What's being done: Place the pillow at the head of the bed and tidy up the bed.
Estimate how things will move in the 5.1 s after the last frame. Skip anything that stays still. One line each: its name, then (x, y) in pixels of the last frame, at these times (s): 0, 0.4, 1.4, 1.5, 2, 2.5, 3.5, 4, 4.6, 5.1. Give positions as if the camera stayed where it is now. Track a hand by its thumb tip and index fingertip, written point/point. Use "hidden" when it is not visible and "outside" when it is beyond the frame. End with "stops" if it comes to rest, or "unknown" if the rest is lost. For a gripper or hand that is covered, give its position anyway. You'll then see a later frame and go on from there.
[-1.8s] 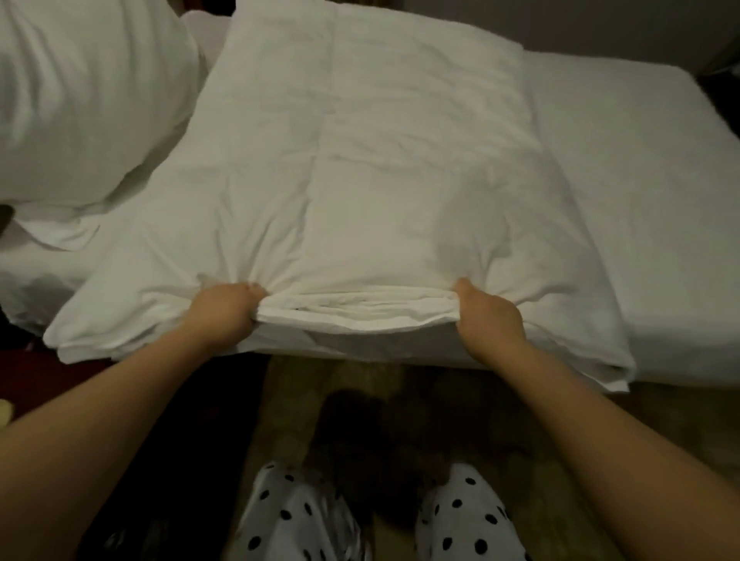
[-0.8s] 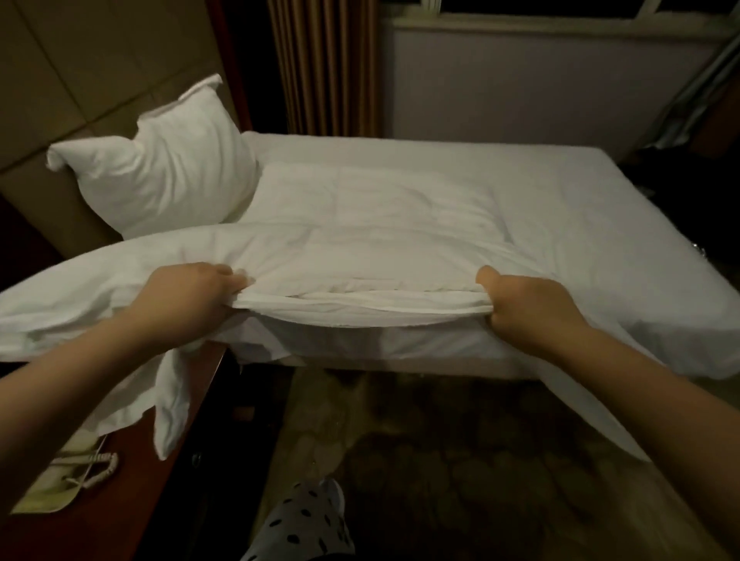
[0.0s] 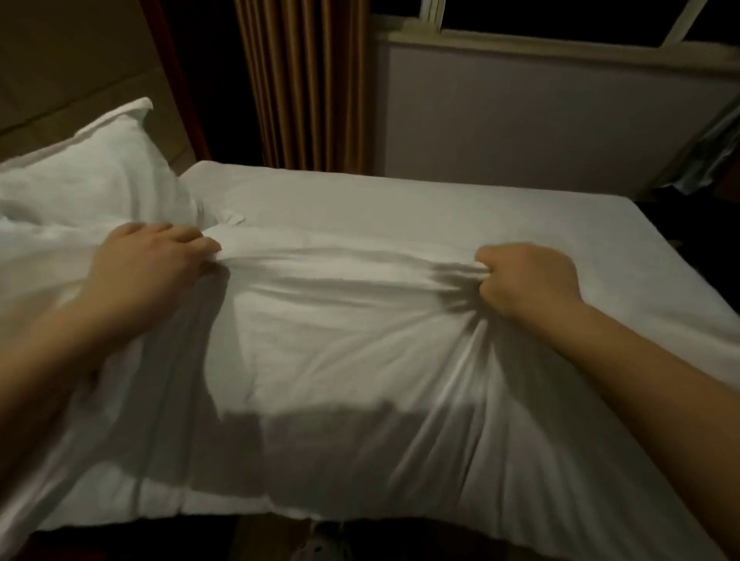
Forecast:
white duvet: (347, 376) (363, 281) (376, 306) (373, 299) (362, 311) stops
left hand: (211, 265)/(209, 255) (294, 181)/(296, 185) (322, 224)/(319, 223) (327, 219)/(324, 219) (359, 252)/(352, 247) (298, 236)/(285, 233) (250, 250)/(245, 241) (414, 265)/(405, 259) (495, 272)/(490, 258) (578, 329)/(569, 327)
right hand: (496, 276)/(489, 279) (427, 189)/(428, 190) (431, 238)/(424, 225) (426, 232)/(426, 217) (379, 247)/(385, 239) (313, 226)/(316, 212) (256, 247)/(256, 234) (419, 257)/(422, 246) (497, 267)/(502, 257) (570, 328)/(570, 324)

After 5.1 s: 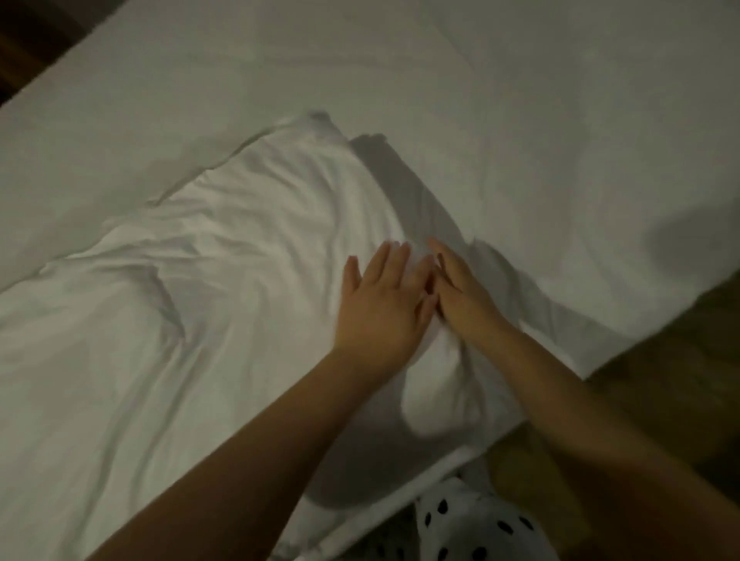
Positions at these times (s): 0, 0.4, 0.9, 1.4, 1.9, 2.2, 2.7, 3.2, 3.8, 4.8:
white duvet: (197, 370) (224, 312) (222, 327) (236, 320) (156, 381) (156, 381) (156, 381) (156, 381) (92, 387) (102, 387)
left hand: (430, 292)/(422, 262) (483, 341)/(452, 325) (468, 325)/(427, 334) (470, 329)/(438, 305) (254, 452)/(247, 400) outside/(44, 525) outside outside outside outside
right hand: (424, 265)/(425, 237) (454, 361)/(448, 346) (466, 413)/(470, 400) (516, 391)/(522, 427) (280, 439)/(287, 379) (74, 518)/(92, 447) outside outside outside outside

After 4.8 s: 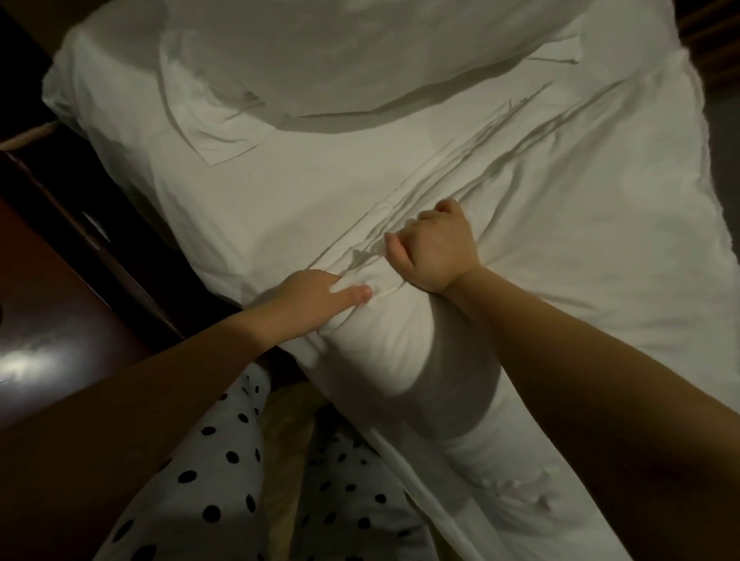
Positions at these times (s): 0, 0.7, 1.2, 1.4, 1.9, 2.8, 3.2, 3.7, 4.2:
white duvet: (578, 318) (532, 366) stops
left hand: (374, 286)/(351, 293) (555, 296)/(553, 242) (687, 406)/(692, 373) (679, 363)/(684, 335) (589, 311)/(598, 293) (543, 446)/(555, 413) (471, 470)/(497, 442) outside outside
right hand: (391, 229)/(417, 259) (643, 326)/(655, 293) (702, 388)/(721, 371) (679, 355)/(696, 346) (596, 309)/(607, 302) (555, 436)/(568, 411) (467, 477)/(502, 449) outside outside

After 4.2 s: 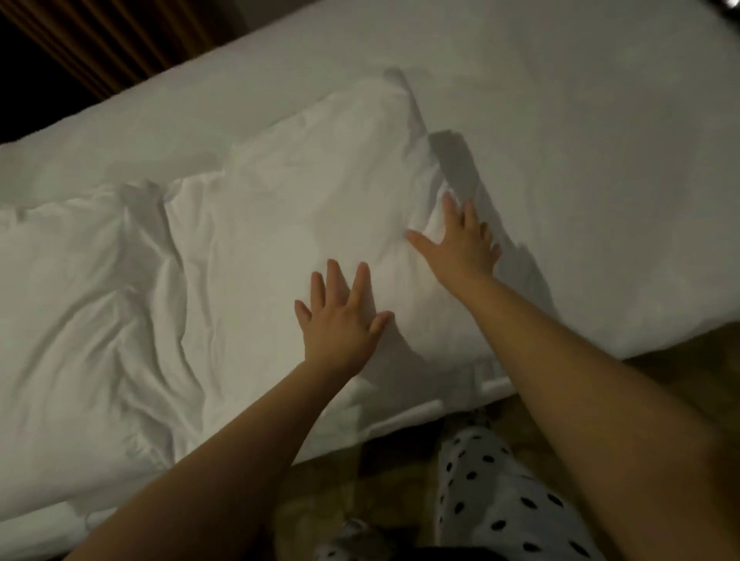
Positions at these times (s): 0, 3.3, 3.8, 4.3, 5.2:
white duvet: (214, 307) (89, 293) (125, 298) (142, 304) (123, 330)
right hand: (408, 230)/(447, 193) outside outside outside outside

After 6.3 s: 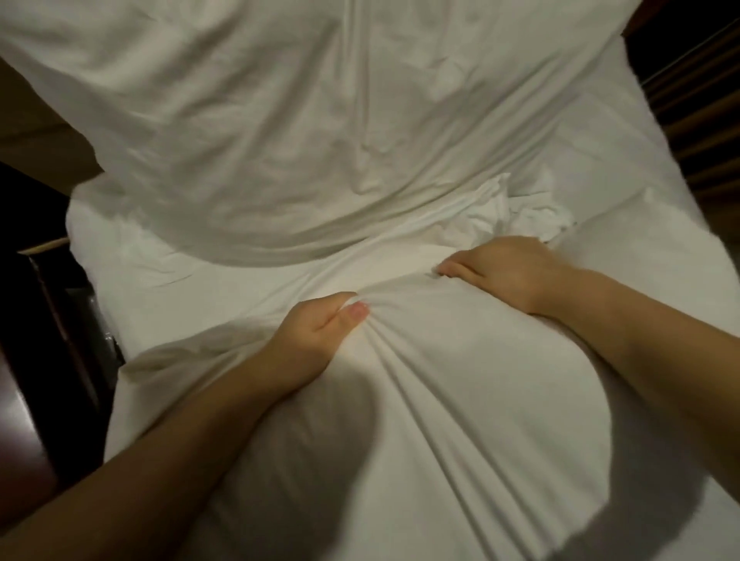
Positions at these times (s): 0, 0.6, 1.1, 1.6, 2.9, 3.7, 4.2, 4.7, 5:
white duvet: (434, 416) (437, 446) (377, 376) (397, 379) (409, 394) stops
white pillow: (335, 110) (335, 110) (335, 110) (335, 110) (335, 110) (335, 110) (327, 96) (338, 54) hidden
left hand: (369, 302)/(361, 332) (368, 358)/(352, 382) (295, 266)/(290, 290) (297, 274)/(290, 283) (374, 368)/(372, 312) (196, 418)/(105, 255) (248, 48)/outside outside unknown
right hand: (437, 258)/(438, 277) (456, 276)/(474, 297) (357, 223)/(369, 238) (364, 258)/(362, 232) (407, 255)/(413, 221) (424, 341)/(491, 203) (282, 71)/outside outside unknown

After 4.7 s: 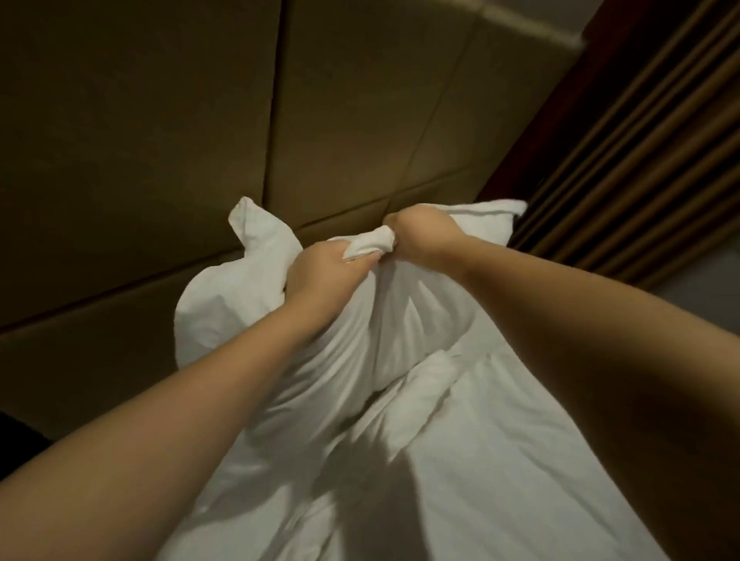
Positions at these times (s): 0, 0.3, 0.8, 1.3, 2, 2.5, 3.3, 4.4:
white duvet: (474, 474) (474, 474) (474, 474) (474, 474) (474, 474) (474, 474) (443, 534) (428, 534)
white pillow: (341, 318) (487, 228) hidden outside outside outside hidden hidden
right hand: (380, 253)/(389, 241) outside unknown

